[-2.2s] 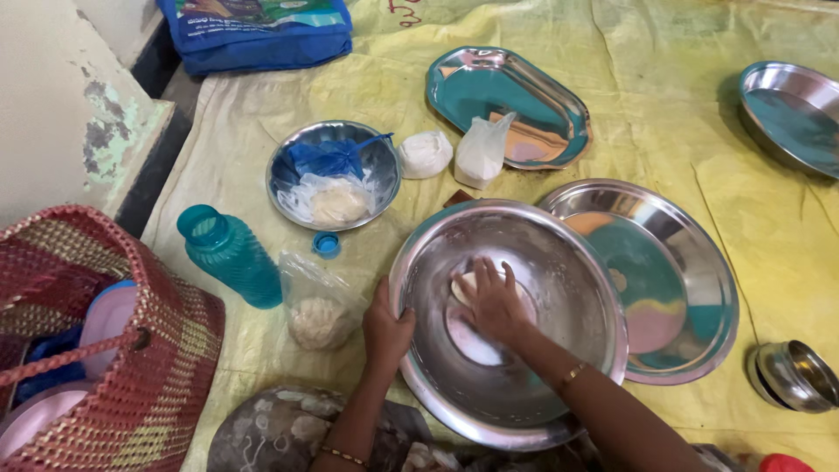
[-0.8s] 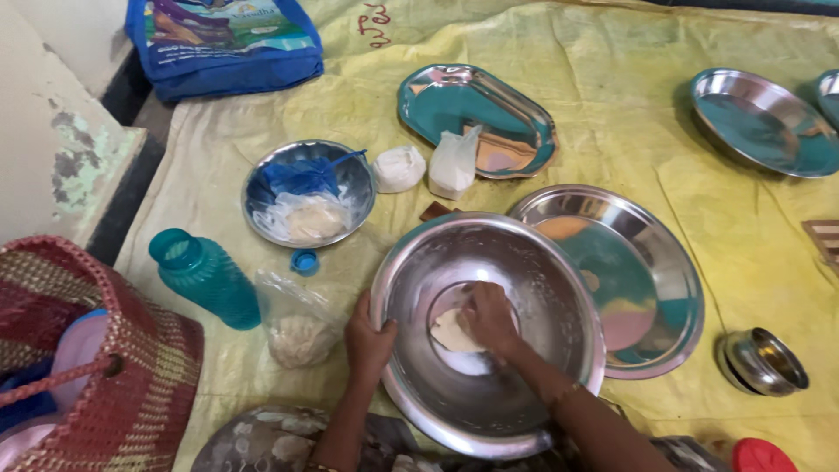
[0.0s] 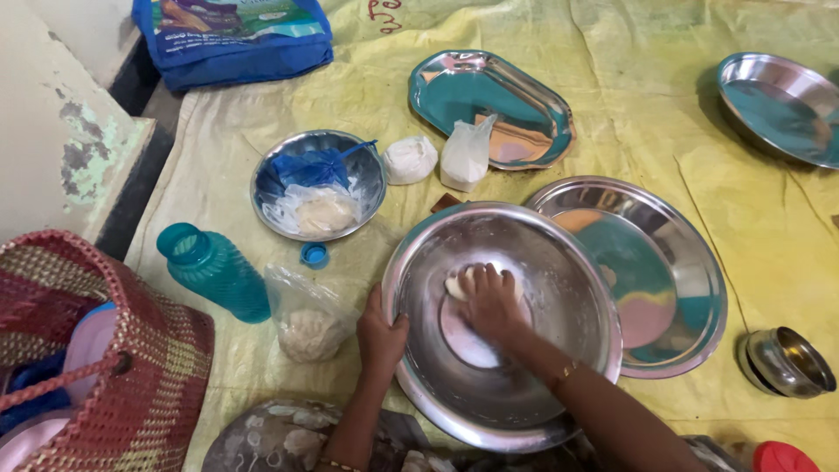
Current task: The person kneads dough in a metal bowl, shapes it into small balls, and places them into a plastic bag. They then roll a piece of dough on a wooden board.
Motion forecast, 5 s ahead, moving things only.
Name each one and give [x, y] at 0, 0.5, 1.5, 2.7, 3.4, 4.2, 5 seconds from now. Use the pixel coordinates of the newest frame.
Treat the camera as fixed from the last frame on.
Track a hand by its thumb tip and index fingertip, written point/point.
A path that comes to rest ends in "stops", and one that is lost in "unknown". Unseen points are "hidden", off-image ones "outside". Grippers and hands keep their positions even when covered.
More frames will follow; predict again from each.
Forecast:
large lump of dough: [472, 285] [466, 317] [470, 325] [494, 274] [493, 351] [458, 284] [455, 290]
right hand: [454, 306]/[464, 273] [475, 342]/[460, 301] [497, 340]/[486, 301] [487, 280]/[502, 258] [500, 373]/[481, 348] [449, 284]/[467, 278] [446, 295]/[456, 281]

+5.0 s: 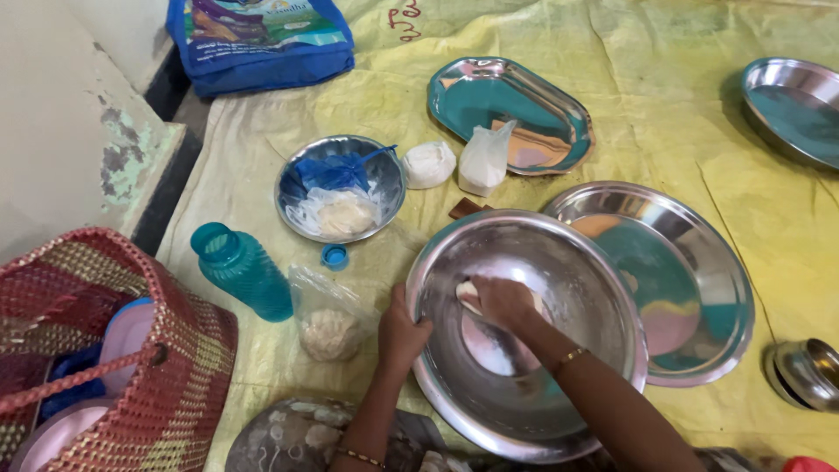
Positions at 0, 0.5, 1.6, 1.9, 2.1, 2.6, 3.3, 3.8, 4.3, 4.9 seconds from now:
large steel mixing bowl: [526, 336] [520, 330] [507, 328] [509, 330] [514, 329] [518, 349] stops
large lump of dough: [473, 294] [494, 334] [470, 331] [469, 299] [472, 293] [481, 320] [497, 290] [489, 345] [507, 313] [524, 316]
left hand: [427, 319]/[410, 286] [424, 317]/[402, 288] [415, 319]/[391, 291] [418, 322]/[397, 294] [422, 320]/[399, 292] [495, 354]/[495, 308] [481, 299]/[481, 286] [474, 360]/[472, 324] [506, 305]/[494, 289] [488, 298]/[510, 299]
right hand: [464, 299]/[474, 285] [484, 384]/[476, 335] [476, 374]/[475, 323] [486, 312]/[476, 280] [491, 303]/[483, 271] [507, 345]/[504, 307] [506, 300]/[499, 279] [497, 365]/[490, 326] [519, 313]/[509, 291] [516, 327]/[518, 298]

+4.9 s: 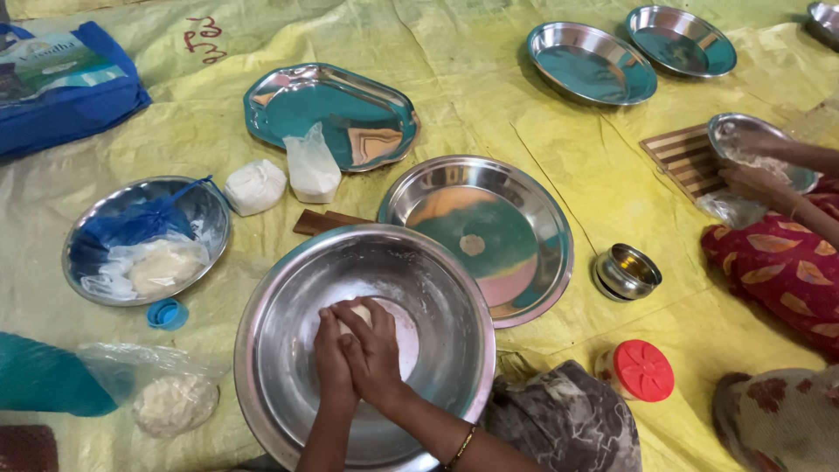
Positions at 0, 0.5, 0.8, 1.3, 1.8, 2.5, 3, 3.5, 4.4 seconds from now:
large lump of dough: [357, 320] [360, 343] [369, 325] [324, 360] [340, 364] [336, 376] [308, 350] [341, 335] [346, 394]
left hand: [319, 313]/[349, 305] [321, 323]/[347, 320] [366, 328]/[344, 312] [281, 337]/[312, 324] [309, 344]/[332, 333] [293, 349]/[329, 331] [265, 357]/[278, 333] [378, 350]/[324, 314] [324, 355]/[353, 349]
right hand: [342, 335]/[341, 305] [360, 307]/[355, 313] [382, 288]/[382, 299] [320, 335]/[310, 340] [338, 324]/[339, 296] [333, 322]/[356, 276] [357, 324]/[329, 324] [370, 301]/[360, 311] [351, 334]/[366, 284]

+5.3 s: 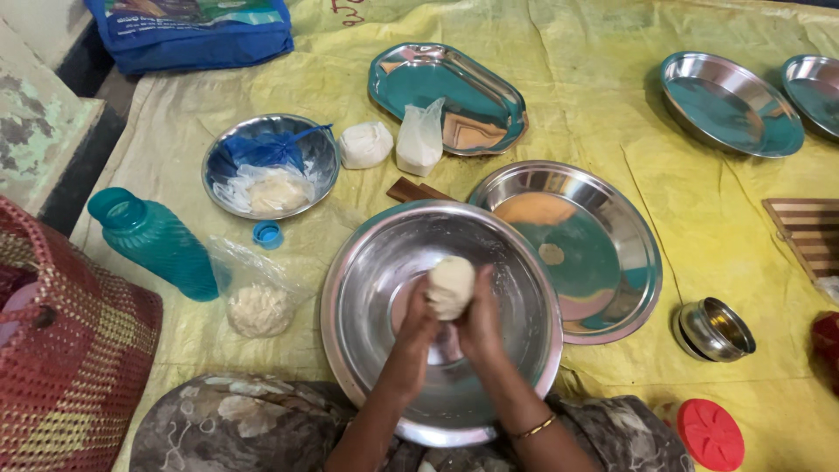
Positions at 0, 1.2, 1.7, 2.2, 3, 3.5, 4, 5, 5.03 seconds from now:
large lump of dough: [450, 286] [420, 322] [420, 335] [427, 350] [469, 285] [420, 318] [419, 330] stops
left hand: [432, 307]/[434, 276] [399, 291]/[417, 299] [410, 302]/[425, 275] [406, 300]/[434, 315] [408, 299]/[431, 278] [411, 300]/[415, 299] [381, 282]/[403, 299] [412, 308]/[422, 307] [407, 305]/[420, 296]
right hand: [488, 266]/[455, 266] [435, 291]/[426, 306] [433, 292]/[439, 261] [440, 284]/[452, 254] [493, 277]/[458, 271] [441, 288]/[432, 285] [435, 289]/[425, 308] [446, 285]/[439, 260] [445, 288]/[439, 261]

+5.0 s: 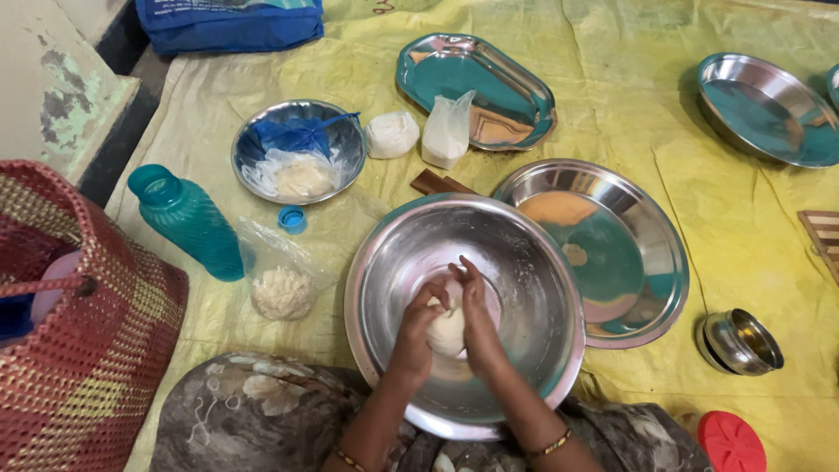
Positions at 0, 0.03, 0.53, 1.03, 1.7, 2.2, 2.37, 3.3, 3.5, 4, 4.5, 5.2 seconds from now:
large lump of dough: [446, 326] [443, 325] [448, 345] [455, 288] [484, 334] [501, 321] [442, 311] [453, 320] [476, 313] [425, 316] [440, 365] [403, 251]
left hand: [436, 304]/[445, 304] [432, 302]/[444, 294] [438, 301]/[461, 314] [429, 292]/[431, 262] [465, 328]/[464, 279] [462, 319]/[474, 275] [435, 271]/[440, 239] [455, 281]/[437, 245] [494, 319]/[460, 260] [437, 349]/[439, 317] [462, 382]/[458, 364] [429, 263]/[399, 234]
right hand: [473, 283]/[463, 258] [471, 286]/[464, 258] [477, 286]/[496, 258] [502, 267]/[465, 259] [520, 267]/[493, 244] [484, 269]/[520, 237] [481, 309]/[473, 271] [464, 302]/[449, 293] [501, 268]/[480, 273] [445, 317]/[433, 311] [456, 337]/[452, 319] [457, 333]/[466, 285]

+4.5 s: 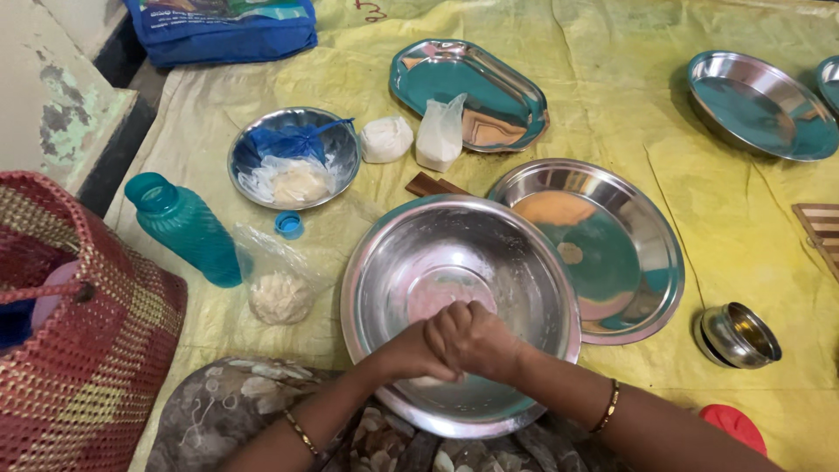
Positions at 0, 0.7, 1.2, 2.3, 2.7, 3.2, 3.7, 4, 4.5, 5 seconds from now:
large lump of dough: [433, 363] [394, 252] [428, 326] [440, 327] [407, 267] [415, 290] [443, 309] [435, 300] [429, 307] [428, 297]
left hand: [454, 380]/[451, 363] [419, 263]/[391, 236] [440, 352]/[441, 307] [428, 325]/[428, 317] [429, 285]/[403, 237] [431, 296]/[422, 282] [444, 315]/[448, 276] [444, 307]/[441, 274] [434, 302]/[435, 289] [438, 313]/[433, 278]
right hand: [447, 335]/[443, 317] [451, 333]/[459, 285] [437, 326]/[416, 296] [440, 345]/[444, 323] [460, 309]/[468, 272] [461, 341]/[473, 308] [463, 342]/[445, 273] [433, 324]/[434, 277] [446, 309]/[443, 293] [430, 335]/[435, 285]

